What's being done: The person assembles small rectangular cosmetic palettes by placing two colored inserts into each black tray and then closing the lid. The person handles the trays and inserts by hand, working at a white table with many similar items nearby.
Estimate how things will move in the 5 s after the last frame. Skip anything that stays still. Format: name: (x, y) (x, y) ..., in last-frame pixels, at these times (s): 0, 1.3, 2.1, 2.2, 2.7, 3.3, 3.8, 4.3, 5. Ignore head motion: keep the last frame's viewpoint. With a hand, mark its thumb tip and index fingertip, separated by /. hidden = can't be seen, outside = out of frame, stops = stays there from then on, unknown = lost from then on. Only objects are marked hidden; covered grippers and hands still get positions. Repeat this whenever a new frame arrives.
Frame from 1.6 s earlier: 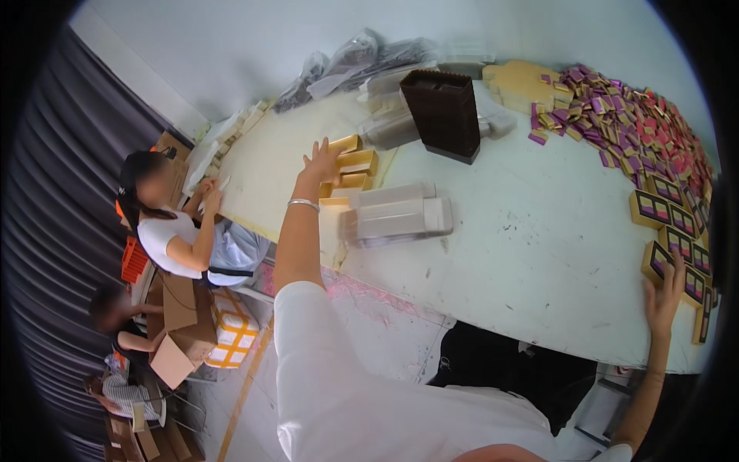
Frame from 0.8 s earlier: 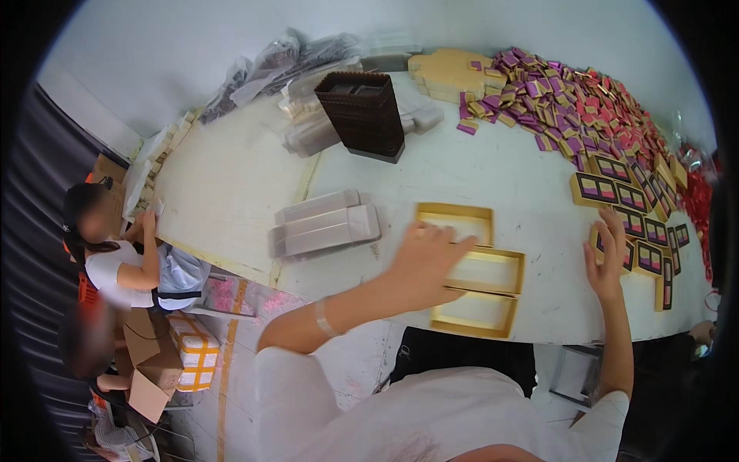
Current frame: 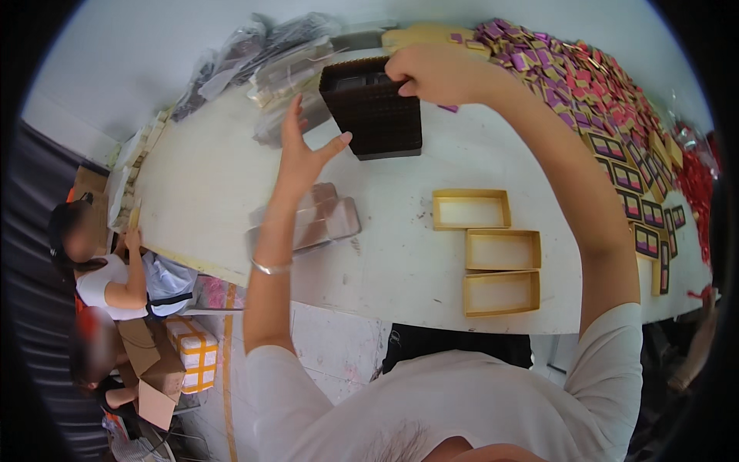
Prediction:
gold box base: (471, 209) (485, 201) (487, 200) (485, 199) (495, 201) stops
tall stack of dark trays: (375, 110) (452, 107) stops
dark two-slot tray: hidden hidden hidden hidden (452, 56) (525, 276) (523, 255) (503, 253) (502, 253)
left hand: (343, 134)/(297, 99) (461, 221)/(473, 175) (464, 224)/(474, 177) (465, 221)/(473, 174) (452, 175)/(439, 141) (486, 294)/(509, 242) (487, 279)/(494, 222) (478, 270)/(494, 230) (467, 268)/(491, 236)
right hand: (408, 92)/(416, 82) (526, 211)/(516, 189) (517, 228)/(517, 224) (515, 225)/(517, 220) (477, 71)/(478, 65) (533, 247)/(534, 253) (523, 210)/(533, 213) (545, 269)/(540, 257) (541, 262)/(534, 259)

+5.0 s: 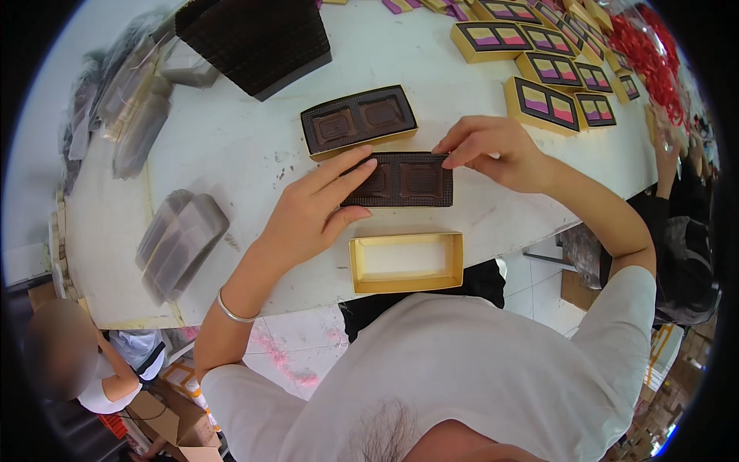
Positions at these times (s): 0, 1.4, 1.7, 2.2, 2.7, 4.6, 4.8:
gold box base: (396, 184) (390, 170) stops
gold box base: (406, 262) (414, 232) (411, 226) (429, 225) (417, 234) (418, 189) (418, 189)
dark two-slot tray: (396, 180) (389, 166) stops
dark two-slot tray: hidden outside (476, 179) (434, 221) (417, 232) (418, 187) (418, 187)
left hand: (364, 214)/(374, 164) (383, 268)/(373, 208) (377, 259)/(365, 198) (390, 261)/(386, 194) (379, 266)/(392, 198) (388, 225)/(359, 160) (331, 146)/(304, 106)
right hand: (459, 171)/(446, 171) outside (510, 112)/(482, 82) (473, 247)/(459, 190) (472, 260)/(451, 236) (412, 32)/(403, 23) (407, 47)/(389, 30)

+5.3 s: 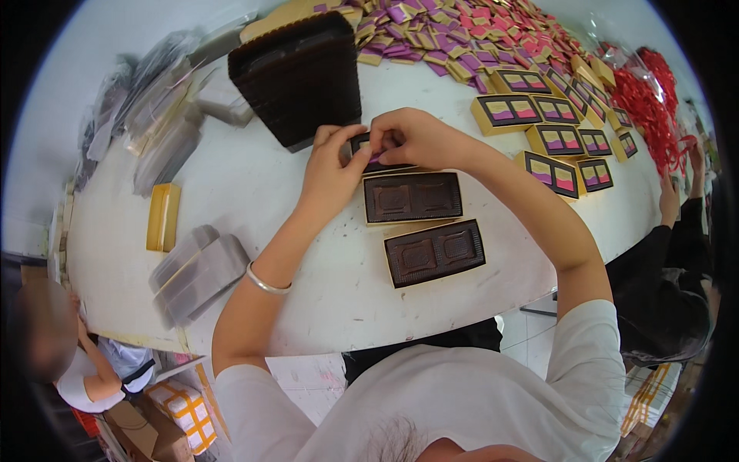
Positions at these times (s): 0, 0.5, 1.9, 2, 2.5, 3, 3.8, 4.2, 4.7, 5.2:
gold box base: (390, 157) (403, 150) stops
purple and gold insert: hidden (464, 64) (385, 200) (391, 200) stops
purple and gold insert: hidden hidden hidden hidden (452, 66) (434, 61) (411, 259) (408, 261) (414, 257) (414, 257)
left hand: (366, 153)/(364, 132) (372, 150)/(365, 132) (373, 208)/(370, 177) (371, 207)/(367, 177) (378, 184)/(368, 171) (383, 155)/(376, 144) (386, 258)/(380, 243) (386, 262)/(375, 247) (374, 204)/(357, 207) (381, 200)/(366, 204)
right hand: (383, 162)/(382, 154) (459, 61)/(466, 51) (385, 198)/(388, 192) (383, 174)/(386, 166) (450, 73)/(455, 63) (437, 75)/(440, 61) (425, 278)/(423, 266) (406, 271)/(412, 266) (478, 39)/(487, 18) (484, 35)/(481, 26)

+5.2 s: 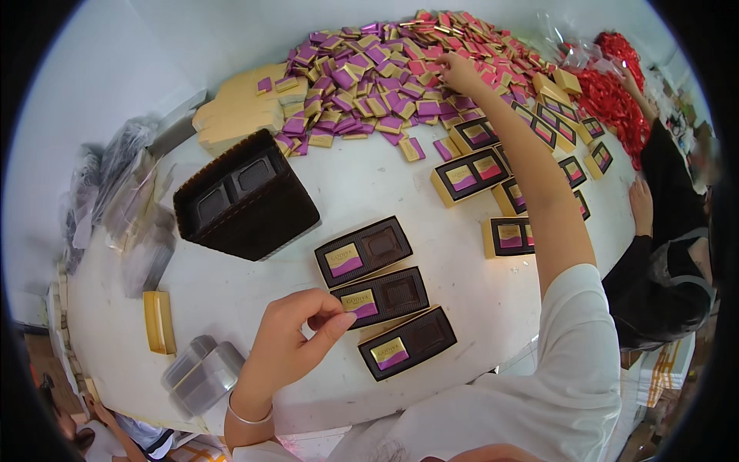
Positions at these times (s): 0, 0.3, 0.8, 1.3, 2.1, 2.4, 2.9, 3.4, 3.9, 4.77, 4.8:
pink and gold insert: hidden hidden (441, 148) (378, 251) (376, 244) stops
pink and gold insert: hidden hidden hidden hidden (430, 216) (403, 251) (391, 246) (399, 281) (391, 284) (408, 276) (406, 282)
pink and gold insert: hidden hidden hidden hidden (438, 238) (400, 298) (403, 279) hidden hidden (440, 301) (440, 301)
left hand: (347, 318)/(335, 323) (346, 318)/(333, 321) (362, 263)/(359, 245) (370, 239)/(373, 232) (374, 261)/(366, 243) (401, 277)/(388, 251) (384, 262)/(383, 233) (382, 288)/(375, 265) (383, 304)/(378, 274) (370, 295)/(360, 287) (367, 299)/(355, 290)
right hand: (436, 73)/(431, 63) (409, 86)/(419, 72) (416, 176)/(407, 140) (403, 254)/(385, 240) (400, 205)/(410, 201) (390, 249)/(383, 208) (392, 276)/(385, 230) (420, 289)/(394, 269) (406, 289)/(395, 275) (414, 301)/(397, 260) (415, 303)/(394, 266)

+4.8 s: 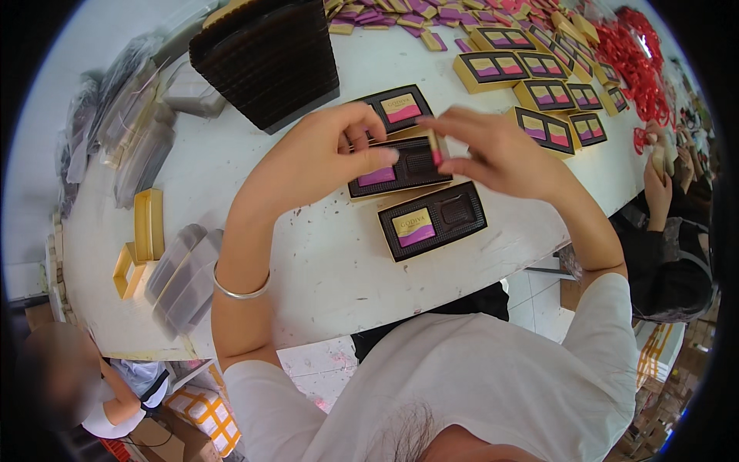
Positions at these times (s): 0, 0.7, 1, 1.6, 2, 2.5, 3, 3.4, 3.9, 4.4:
gold box base: (383, 114) (383, 114) (383, 114) (383, 114) (383, 114) (446, 74) (476, 59) stops
gold box base: (401, 169) (401, 169) (401, 169) (401, 169) (401, 160) (482, 108) (506, 91) stops
gold box base: (432, 222) (432, 222) (432, 222) (432, 222) (427, 222) (515, 143) (528, 127) stops
dark two-slot tray: (383, 112) (383, 112) (383, 112) (383, 112) (383, 112) (449, 71) (479, 55) stops
dark two-slot tray: (401, 165) (401, 165) (401, 165) (401, 165) (402, 158) (486, 106) (510, 87) stops
dark two-slot tray: (432, 221) (432, 221) (432, 221) (432, 221) (427, 221) (516, 142) (532, 125) stops
purple and gold insert: (362, 119) (362, 119) (362, 119) (362, 119) (362, 119) (436, 73) (464, 57) stops
purple and gold insert: (375, 173) (375, 173) (375, 173) (375, 173) (378, 168) (442, 124) (497, 88) stops
purple and gold insert: (413, 226) (413, 226) (413, 226) (413, 226) (410, 225) (472, 171) (521, 126) stops
pink and gold insert: (401, 109) (401, 109) (401, 109) (401, 109) (401, 109) (467, 70) (493, 56) stops
pink and gold insert: (434, 147) (425, 154) (425, 154) (425, 154) (419, 153) (499, 101) (524, 87) stops
pink and gold insert: (482, 144) (480, 140) (448, 149) (453, 216) (445, 215) (501, 165) (545, 123) stops
gold box base: (148, 225) (148, 225) (148, 225) (148, 225) (148, 225) (148, 225) (148, 225) (148, 225) (138, 212) (433, 220)
gold box base: (131, 271) (131, 271) (131, 271) (131, 271) (131, 271) (131, 271) (131, 271) (116, 257) (95, 217) (396, 167)
left hand: (391, 159)/(377, 152) (401, 167)/(378, 158) (454, 180)/(440, 171) (431, 209)/(420, 182) (405, 233)/(397, 164) (506, 154)/(489, 102) (168, 192)/(147, 178) (131, 260)/(126, 255) (129, 239)/(126, 225) (402, 197)/(397, 169)
right hand: (444, 172)/(422, 128) (446, 95)/(449, 114) (459, 100)/(429, 106) (468, 231)/(463, 215) (449, 229)/(449, 211) (521, 137)/(511, 98) (543, 97)/(533, 70) (386, 167)/(356, 158) (395, 71)/(366, 38) outside

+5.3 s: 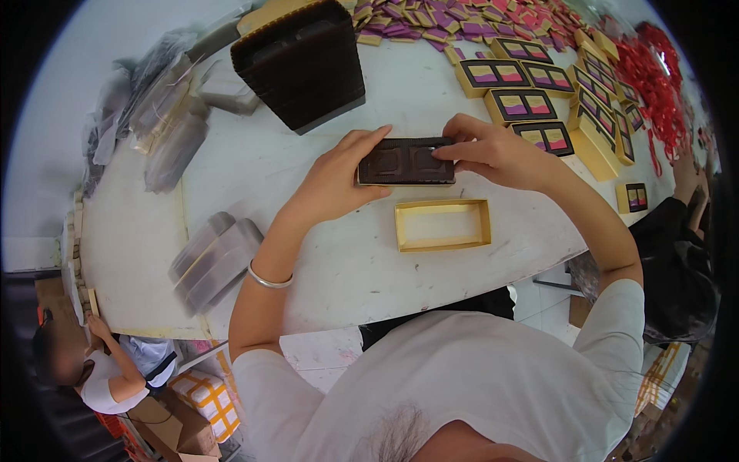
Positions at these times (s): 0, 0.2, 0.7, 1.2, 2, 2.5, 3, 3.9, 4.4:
gold box base: hidden hidden hidden (225, 145) (225, 145) (225, 145) (225, 145) (215, 154) (373, 182)
dark two-slot tray: hidden hidden hidden (261, 12) (440, 233) (435, 226) stops
dark two-slot tray: hidden hidden hidden hidden hidden hidden hidden (281, 35) (424, 106)
left hand: (385, 193)/(390, 131) (387, 196)/(392, 135) (396, 191)/(392, 134) (379, 157)/(361, 129) (418, 260)/(424, 201) (410, 262)/(423, 204) (418, 260)/(425, 203) (211, 196)/(194, 157) (353, 223)/(336, 171)
right hand: (459, 164)/(435, 149) (457, 162)/(439, 156) (419, 101)/(406, 67) (323, 8)/outside (490, 249)/(478, 230) (482, 248)/(470, 236) (471, 216)/(473, 212) (324, 37)/(329, 28) (473, 90)/(438, 83)

